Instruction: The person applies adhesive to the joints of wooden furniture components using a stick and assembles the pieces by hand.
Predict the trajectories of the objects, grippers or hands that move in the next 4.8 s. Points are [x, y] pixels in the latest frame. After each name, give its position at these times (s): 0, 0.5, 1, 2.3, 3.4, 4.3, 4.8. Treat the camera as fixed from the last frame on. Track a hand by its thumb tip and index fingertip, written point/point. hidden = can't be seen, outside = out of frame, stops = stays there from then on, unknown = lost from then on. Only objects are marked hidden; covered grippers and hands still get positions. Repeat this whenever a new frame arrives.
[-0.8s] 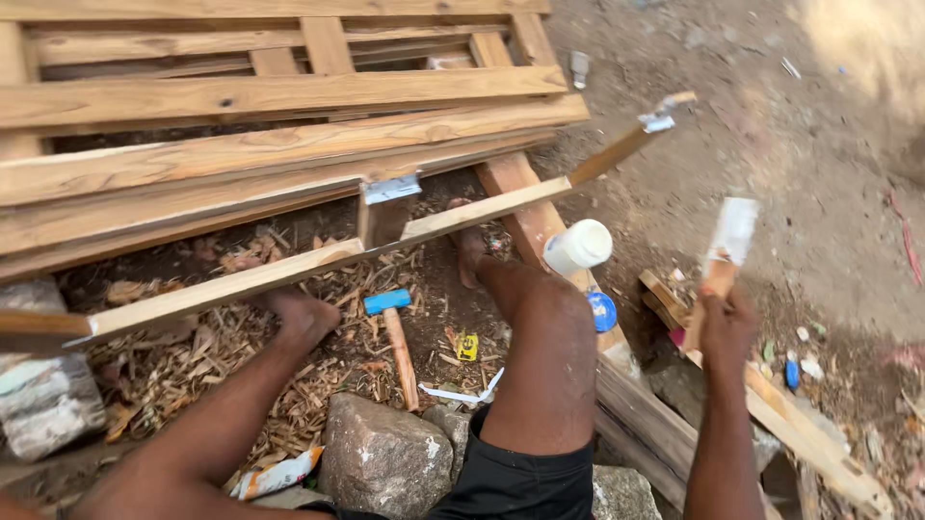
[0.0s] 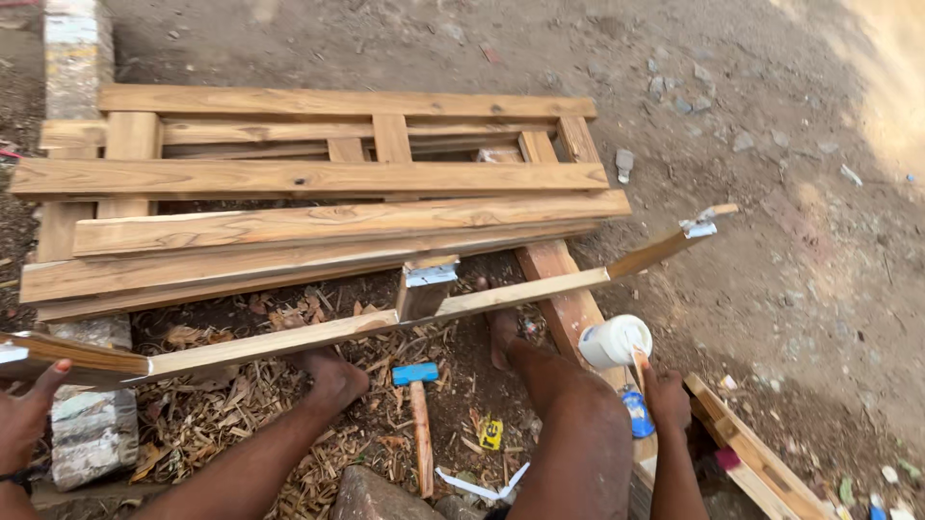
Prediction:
left hand: [135, 365]/[83, 356] [75, 366]/outside [109, 340]/outside [105, 334]/outside [115, 331]/outside [129, 332]/[2, 357] [107, 340]/outside
right hand: [643, 360]/[660, 374] [607, 296]/[610, 263] [308, 329]/[304, 288] [184, 354]/[169, 308] [157, 355]/[157, 366] [127, 419]/[121, 376] [322, 378]/[334, 359]

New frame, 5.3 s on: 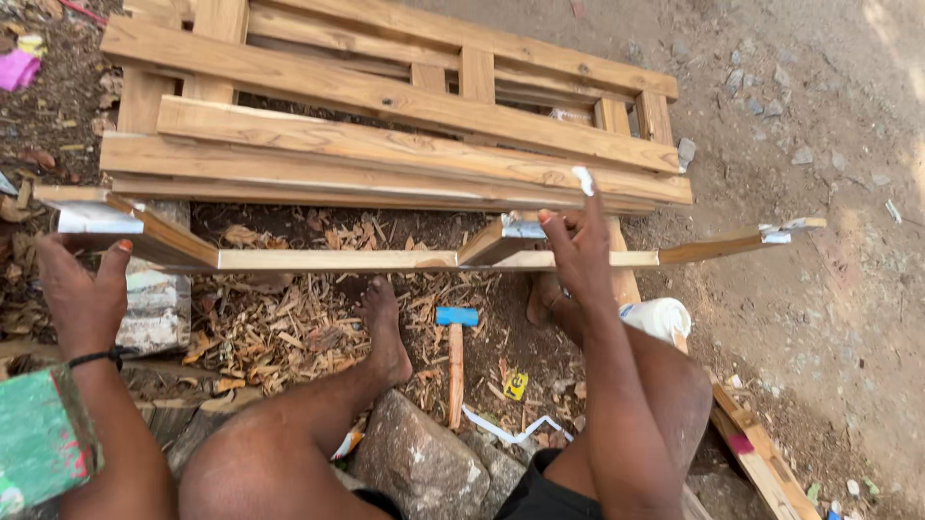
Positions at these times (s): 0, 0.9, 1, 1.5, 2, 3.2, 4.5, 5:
left hand: [120, 252]/[79, 248] [229, 328]/[195, 304] [259, 342]/[234, 311] [459, 292]/[436, 230] [491, 279]/[474, 235] [490, 267]/[481, 240] [485, 271]/[481, 244] [479, 263]/[475, 237]
right hand: [547, 219]/[591, 174] [536, 259]/[542, 207] [530, 260]/[539, 211] [533, 251]/[535, 210] [547, 255]/[548, 206] [529, 276]/[568, 219] [579, 260]/[578, 230] [543, 270]/[558, 216]

